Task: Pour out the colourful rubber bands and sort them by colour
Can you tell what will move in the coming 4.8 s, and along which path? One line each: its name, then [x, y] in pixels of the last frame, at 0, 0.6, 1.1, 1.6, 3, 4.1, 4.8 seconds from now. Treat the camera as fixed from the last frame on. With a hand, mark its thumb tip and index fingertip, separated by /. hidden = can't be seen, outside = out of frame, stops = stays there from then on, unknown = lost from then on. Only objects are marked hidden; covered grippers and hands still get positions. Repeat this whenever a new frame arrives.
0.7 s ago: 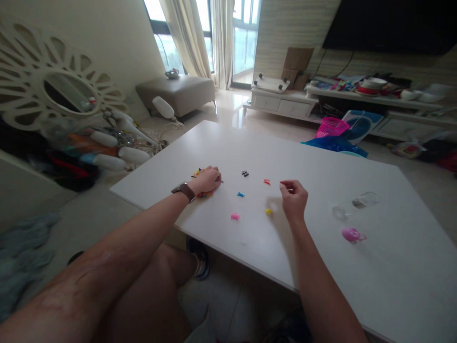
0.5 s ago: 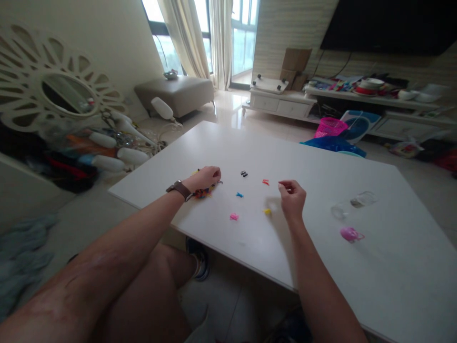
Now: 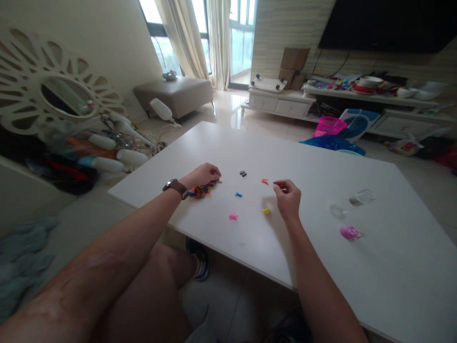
yellow rubber band: hidden hidden [236, 189] [247, 196] [267, 211] stops
left hand: [219, 178]/[220, 180] [217, 177]/[217, 178] [235, 192]/[238, 189] [244, 199]/[249, 196] [204, 190]/[205, 191] [202, 195]/[202, 196] [204, 193]/[200, 195]
right hand: [275, 184]/[273, 185] [273, 186]/[271, 186] [253, 195]/[253, 196] [252, 199]/[250, 199] [272, 206]/[264, 205] [267, 202]/[264, 203] [266, 202]/[264, 203]

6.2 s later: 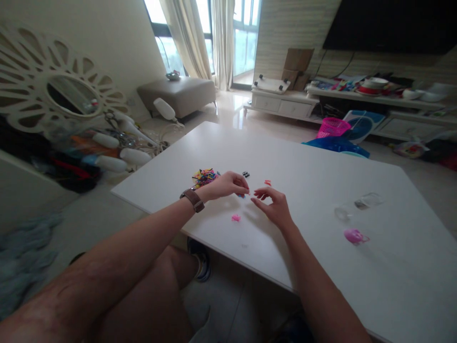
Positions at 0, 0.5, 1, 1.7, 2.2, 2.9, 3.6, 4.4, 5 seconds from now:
orange rubber band: [249, 195] [266, 186] [271, 183] [270, 183] [270, 183] [270, 183] [270, 183] hidden hidden
blue rubber band: hidden hidden hidden hidden [224, 184] [242, 194] stops
left hand: [249, 194]/[248, 192] [253, 191]/[251, 189] [229, 178]/[229, 178] [212, 186]/[217, 187] [217, 188]/[218, 191] [239, 193]/[242, 194] [216, 182]/[219, 182] [211, 188]/[213, 189] [212, 189]/[214, 190]
right hand: [253, 198]/[254, 194] [269, 189]/[266, 189] [272, 182]/[272, 183] [281, 185]/[279, 184] [282, 186]/[280, 185] [281, 186]/[279, 186] stops

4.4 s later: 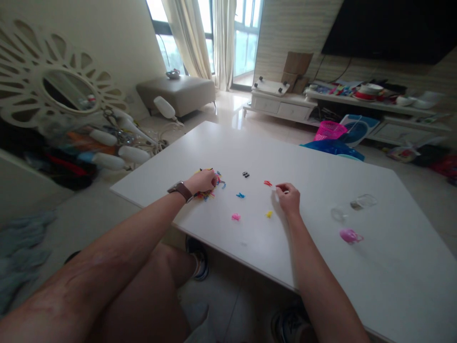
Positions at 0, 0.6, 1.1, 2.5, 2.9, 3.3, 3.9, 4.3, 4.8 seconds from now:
black rubber band: hidden hidden hidden hidden hidden hidden hidden [226, 180] [242, 174]
left hand: [211, 187]/[213, 188] [213, 188]/[214, 189] [214, 180]/[214, 181] [214, 184]/[216, 186] [216, 184]/[217, 185] [215, 185]/[217, 186] [213, 185]/[217, 185] [226, 181]/[226, 181] [239, 175]/[240, 173]

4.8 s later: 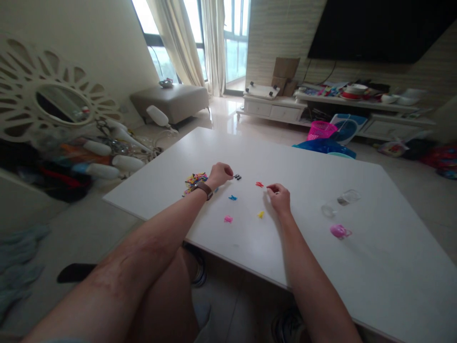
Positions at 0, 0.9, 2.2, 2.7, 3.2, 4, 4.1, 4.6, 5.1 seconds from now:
left hand: [232, 178]/[233, 176] [220, 167]/[222, 165] [208, 180]/[208, 181] [214, 191]/[218, 192] [209, 192]/[215, 190] [209, 193]/[216, 189] [213, 194]/[217, 190] [234, 200]/[236, 196] [237, 201]/[238, 196]
right hand: [269, 189]/[267, 189] [268, 189]/[266, 189] [268, 190]/[266, 190] [267, 190]/[266, 189] [267, 190]/[265, 190] [267, 190]/[265, 190] [267, 190]/[265, 190] [234, 205]/[233, 206] [238, 200]/[238, 203]

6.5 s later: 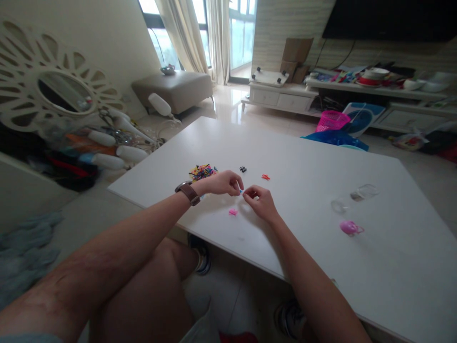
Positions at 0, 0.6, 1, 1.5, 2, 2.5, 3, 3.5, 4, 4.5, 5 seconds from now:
right hand: [244, 195]/[244, 197] [243, 197]/[242, 199] [243, 198]/[244, 197] [245, 196]/[244, 197] [243, 194]/[243, 195] [246, 196]/[245, 197] [248, 196]/[246, 196] [249, 192]/[248, 192] [248, 191]/[250, 191] [248, 190]/[253, 187] [248, 190]/[254, 187]

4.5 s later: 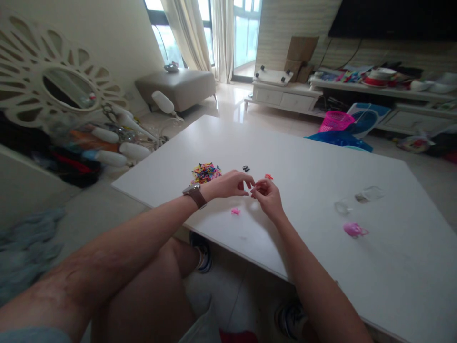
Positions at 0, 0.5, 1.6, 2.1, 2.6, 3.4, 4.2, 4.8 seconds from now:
pink rubber band: [251, 192] [250, 191] [247, 193] [238, 208] stops
left hand: [249, 194]/[254, 190] [249, 194]/[250, 194] [245, 193]/[244, 194] [226, 175]/[228, 173] [204, 191]/[210, 192] [207, 191]/[207, 190] [221, 194]/[225, 190] [231, 197]/[234, 192]
right hand: [251, 190]/[256, 187] [251, 189]/[257, 187] [247, 194]/[249, 193] [241, 208]/[241, 210] [240, 212]/[237, 210] [241, 204]/[241, 204] [239, 205]/[236, 200] [235, 212]/[227, 198]

